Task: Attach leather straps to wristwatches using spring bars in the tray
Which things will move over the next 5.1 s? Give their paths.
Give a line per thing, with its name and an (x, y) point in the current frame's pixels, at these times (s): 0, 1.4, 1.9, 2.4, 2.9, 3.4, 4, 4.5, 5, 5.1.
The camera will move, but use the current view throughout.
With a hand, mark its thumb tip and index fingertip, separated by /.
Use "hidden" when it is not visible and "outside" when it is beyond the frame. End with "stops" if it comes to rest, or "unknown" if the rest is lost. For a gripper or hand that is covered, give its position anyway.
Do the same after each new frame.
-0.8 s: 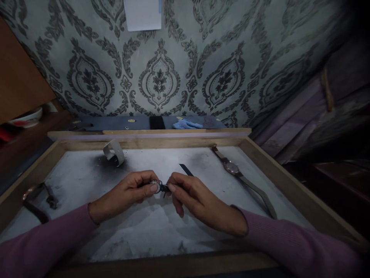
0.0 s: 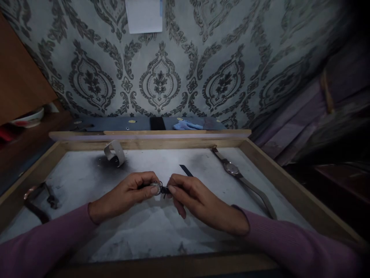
black leather watch strap: (166, 191) (166, 192) (171, 198) (171, 198) (169, 197) (166, 191) stops
left hand: (161, 187)/(160, 195) (162, 190)/(162, 199) (162, 192)/(164, 202) (162, 193)/(163, 204) (163, 192)/(162, 201) (161, 189)/(161, 196) (161, 190)/(162, 196) (162, 190)/(163, 197) (163, 188)/(161, 196) (161, 187)/(160, 195)

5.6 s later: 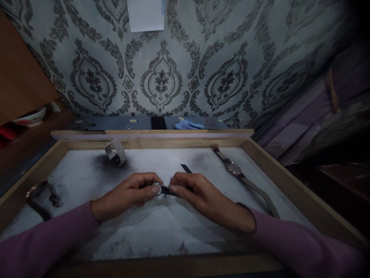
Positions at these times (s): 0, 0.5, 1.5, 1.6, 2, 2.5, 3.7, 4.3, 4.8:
left hand: (163, 187)/(162, 194) (163, 186)/(162, 193) (163, 186)/(162, 193) (163, 187)/(162, 193) (165, 191)/(163, 198) (165, 189)/(162, 199) (168, 192)/(168, 205) (163, 190)/(161, 200) (164, 195)/(166, 197)
right hand: (169, 187)/(175, 197) (169, 187)/(175, 197) (170, 186)/(175, 197) (170, 188)/(176, 198) (170, 192)/(176, 202) (171, 191)/(177, 201) (162, 186)/(171, 207) (163, 191)/(171, 206) (166, 192)/(176, 206)

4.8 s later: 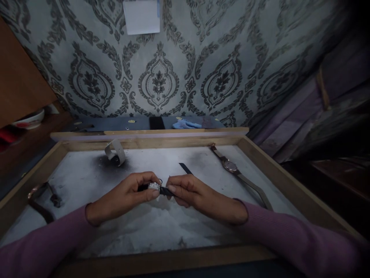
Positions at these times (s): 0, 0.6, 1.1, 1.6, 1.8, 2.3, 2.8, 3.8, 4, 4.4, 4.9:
left hand: (163, 192)/(164, 193) (162, 188)/(163, 195) (162, 190)/(162, 196) (163, 186)/(162, 193) (163, 185)/(162, 193) (164, 187)/(161, 196) (162, 183)/(162, 192) stops
right hand: (164, 188)/(174, 202) (166, 188)/(173, 202) (165, 188)/(177, 203) (170, 188)/(178, 201) (175, 188)/(182, 203) (180, 188)/(179, 203) (176, 187)/(178, 200) (171, 185)/(180, 201) stops

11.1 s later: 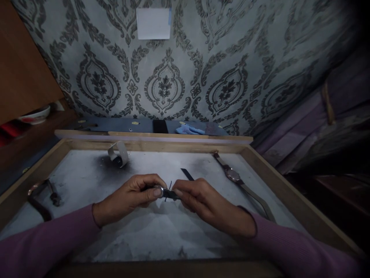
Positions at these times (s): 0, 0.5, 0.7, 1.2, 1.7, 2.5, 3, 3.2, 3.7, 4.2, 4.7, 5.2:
left hand: (165, 190)/(166, 197) (164, 188)/(166, 194) (164, 188)/(166, 193) (165, 187)/(167, 194) (165, 188)/(168, 194) (163, 186)/(165, 193) (163, 187)/(165, 195) (162, 189)/(165, 196) (160, 190)/(164, 197) (161, 190)/(167, 197) (161, 192)/(164, 200) (162, 194)/(163, 204)

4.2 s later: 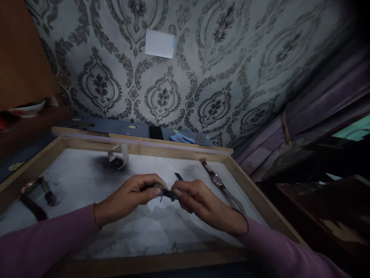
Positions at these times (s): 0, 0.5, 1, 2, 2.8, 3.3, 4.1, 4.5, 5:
small silver wristwatch: (159, 189) (158, 190) (157, 192) (157, 195) (158, 202) (157, 194) (157, 189) (158, 189) (162, 180)
black leather watch strap: (169, 194) (168, 195) (167, 198) (166, 199) (167, 207) (167, 198) (169, 193) (166, 196) (171, 186)
left hand: (164, 189)/(167, 196) (163, 191)/(164, 198) (163, 193)/(163, 202) (159, 196)/(158, 203) (165, 202)/(158, 210) (164, 200)/(163, 194) (160, 192)/(153, 203) (162, 191)/(154, 202) (153, 164)/(158, 176)
right hand: (173, 190)/(184, 207) (170, 192)/(181, 207) (169, 194)/(178, 209) (171, 200)/(175, 211) (176, 205)/(181, 219) (170, 194)/(179, 207) (170, 185)/(172, 200) (166, 196)/(168, 207) (173, 180)/(177, 195)

